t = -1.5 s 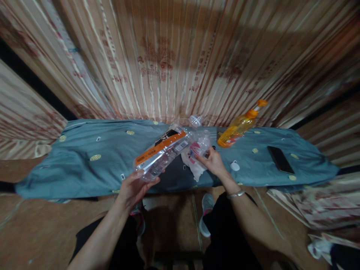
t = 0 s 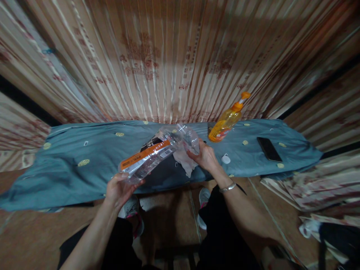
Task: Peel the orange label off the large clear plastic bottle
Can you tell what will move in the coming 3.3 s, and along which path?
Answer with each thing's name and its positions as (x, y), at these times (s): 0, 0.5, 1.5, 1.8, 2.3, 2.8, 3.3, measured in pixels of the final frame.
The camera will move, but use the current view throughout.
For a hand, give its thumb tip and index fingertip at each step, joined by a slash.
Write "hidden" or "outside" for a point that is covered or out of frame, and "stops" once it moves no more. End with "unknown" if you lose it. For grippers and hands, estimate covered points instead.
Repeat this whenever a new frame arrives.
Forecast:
right hand: (189, 152)/(191, 141) (187, 152)/(191, 140) (182, 153)/(188, 147) stops

